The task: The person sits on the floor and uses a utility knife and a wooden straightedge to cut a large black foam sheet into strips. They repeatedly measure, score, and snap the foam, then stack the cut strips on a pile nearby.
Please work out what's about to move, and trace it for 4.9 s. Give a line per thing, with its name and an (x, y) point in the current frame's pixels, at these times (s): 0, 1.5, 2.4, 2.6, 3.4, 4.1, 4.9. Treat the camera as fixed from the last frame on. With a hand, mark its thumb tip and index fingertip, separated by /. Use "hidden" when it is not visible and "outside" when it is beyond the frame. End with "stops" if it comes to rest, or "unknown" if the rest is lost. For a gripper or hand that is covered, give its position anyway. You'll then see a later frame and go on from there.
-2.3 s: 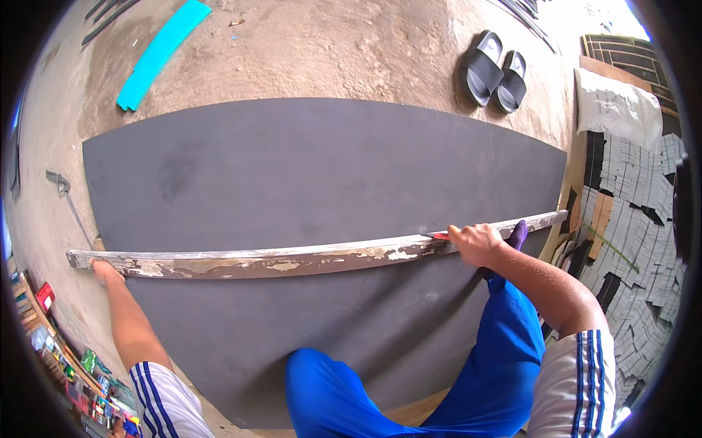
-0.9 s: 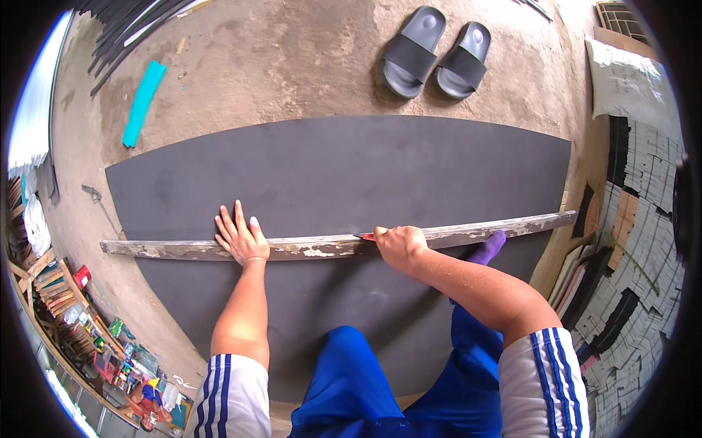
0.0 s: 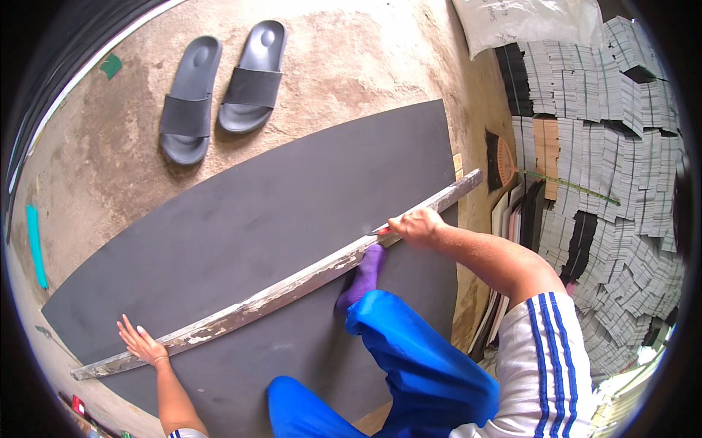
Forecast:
red utility knife: (385, 230) (423, 180) (199, 296) (198, 294) (127, 325) (93, 355) (89, 358)
long worn wooden straightedge: hidden (261, 292) (231, 292) (223, 279) (189, 303) stops
right hand: (404, 231)/(400, 224) (428, 186)/(434, 185) (211, 295)/(208, 290) (208, 295)/(209, 292) (139, 332)/(132, 321) (99, 357)/(90, 350) (94, 358)/(85, 355)

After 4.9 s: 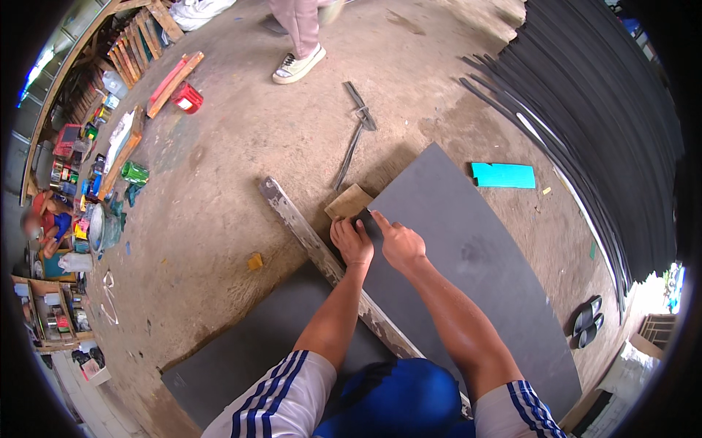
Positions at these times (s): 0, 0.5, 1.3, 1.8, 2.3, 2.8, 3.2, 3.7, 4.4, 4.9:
red utility knife: (380, 221) (422, 262) (419, 262) (445, 290) (435, 284) (483, 334) (470, 329) (487, 350) (488, 354) (502, 371)
large black foam sheet: (285, 334) (285, 334) (285, 334) (285, 334) (285, 334) (285, 334) (415, 416) (409, 416) (409, 431) (407, 434)
left hand: (359, 222)/(351, 217) (372, 209)/(356, 211) (370, 208)/(365, 211) (401, 245)/(387, 243) (400, 247)/(389, 249) (430, 297)/(410, 277) (441, 319)/(432, 303) (436, 320)/(430, 298) (459, 350)/(452, 332) (455, 346)/(449, 324)
right hand: (392, 238)/(379, 212) (430, 277)/(421, 253) (425, 280)/(418, 255) (457, 310)/(447, 284) (444, 301)/(434, 277) (488, 350)/(481, 329) (479, 345)/(471, 323) (495, 365)/(487, 346) (495, 368)/(489, 348) (507, 382)/(504, 364)

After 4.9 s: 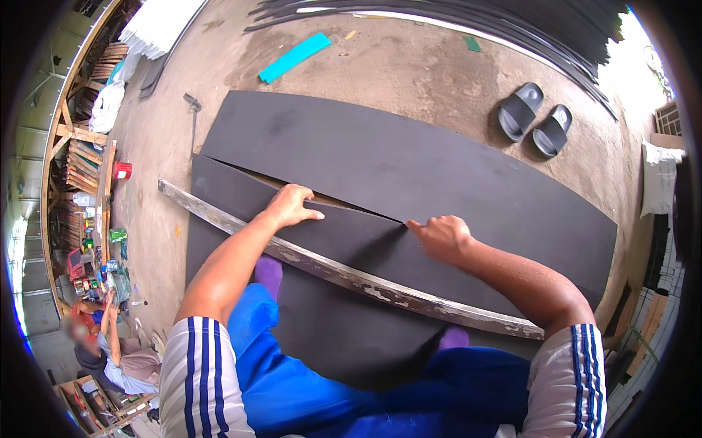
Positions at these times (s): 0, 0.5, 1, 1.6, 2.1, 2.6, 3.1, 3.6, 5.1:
red utility knife: (412, 226) (442, 235) (452, 242) (514, 259) (500, 259) (550, 274) (574, 274) (550, 277) (580, 289)
large black foam sheet: (351, 345) (372, 351) (377, 354) (381, 359) (388, 359) (394, 360) (400, 365) (427, 361) (442, 365)
left hand: (322, 217)/(308, 200) (406, 246)/(383, 228) (403, 245)/(380, 229) (419, 254)/(395, 232) (448, 265)/(428, 248) (448, 265)/(427, 246) (499, 280)/(484, 264) (513, 284)/(508, 268) (543, 297)/(533, 281)
right hand: (430, 238)/(412, 218) (463, 248)/(440, 229) (469, 255)/(450, 233) (527, 270)/(513, 254) (513, 268)/(495, 252) (558, 283)/(544, 270) (585, 283)/(583, 273) (557, 288)/(547, 272) (583, 296)/(578, 289)

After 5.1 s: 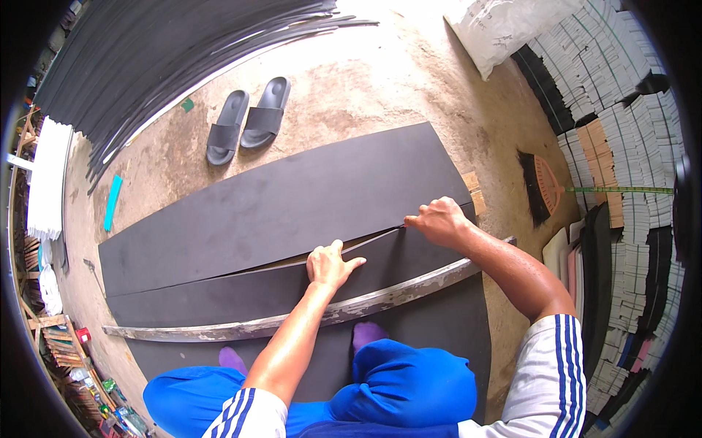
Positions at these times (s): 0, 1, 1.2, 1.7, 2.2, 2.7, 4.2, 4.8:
red utility knife: (410, 222) (480, 200) (496, 195) (309, 294) (284, 307) stops
cut black foam strip: (296, 206) (296, 206) (296, 206) (296, 206) (269, 206) (268, 202) (284, 200) (297, 254)
large black foam sheet: (335, 367) (327, 362) (328, 363) (326, 355) stops
left hand: (365, 261)/(338, 255) (362, 266)/(333, 262) (357, 263)/(332, 257) (240, 303)/(233, 286) (245, 301)/(230, 269) (247, 300)/(231, 275) (152, 243)/(165, 227) (94, 359)/(94, 328)
right hand: (425, 225)/(414, 221) (494, 205)/(496, 207) (507, 197)/(507, 194) (329, 293)/(323, 285) (288, 256)/(282, 239) (300, 250)/(279, 224) (322, 185)/(312, 178) (481, 243)/(401, 209)

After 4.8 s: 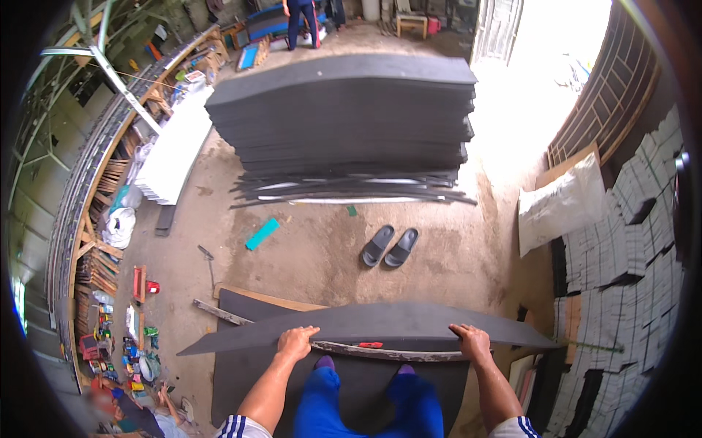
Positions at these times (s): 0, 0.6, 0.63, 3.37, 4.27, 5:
cut black foam strip: (378, 320) (364, 319) (363, 315) (300, 34) (319, 80) (333, 69)
left hand: (305, 343)/(317, 331) (297, 367)/(298, 351) (296, 364)/(296, 348) (253, 60)/(260, 49) (284, 117)/(289, 100) (277, 117)/(281, 102)
right hand: (460, 338)/(449, 328) (477, 300)/(460, 292) (475, 295)/(456, 287) (391, 36)/(379, 30) (405, 100)/(394, 92) (392, 102)/(386, 91)

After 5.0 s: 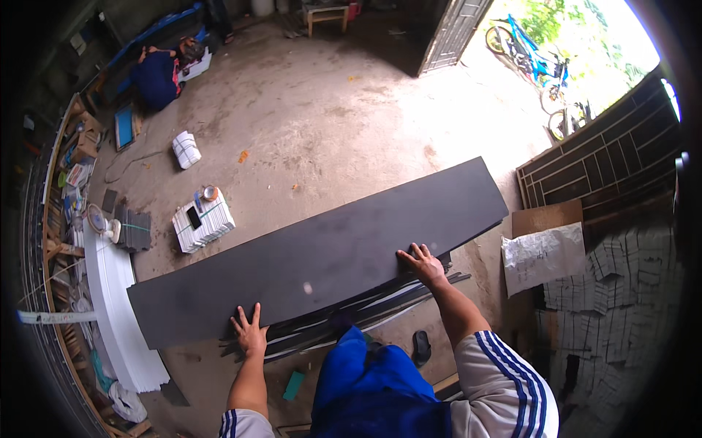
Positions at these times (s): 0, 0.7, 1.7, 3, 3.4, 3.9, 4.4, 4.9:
cut black foam strip: (329, 261) (337, 252) (396, 238) hidden hidden hidden hidden hidden
left hand: (270, 327)/(258, 302) (270, 322)/(257, 296) (420, 345)/(423, 329) (431, 399)/(434, 390) (419, 411)/(421, 403) (430, 412)/(431, 407) (422, 383)/(426, 391) (408, 381)/(414, 392)
right hand: (415, 268)/(402, 251) (418, 259)/(399, 243) (446, 358)/(457, 347) (407, 433)/(409, 434) outside (413, 432)/(413, 436) (402, 409)/(403, 416) (388, 416)/(386, 423)

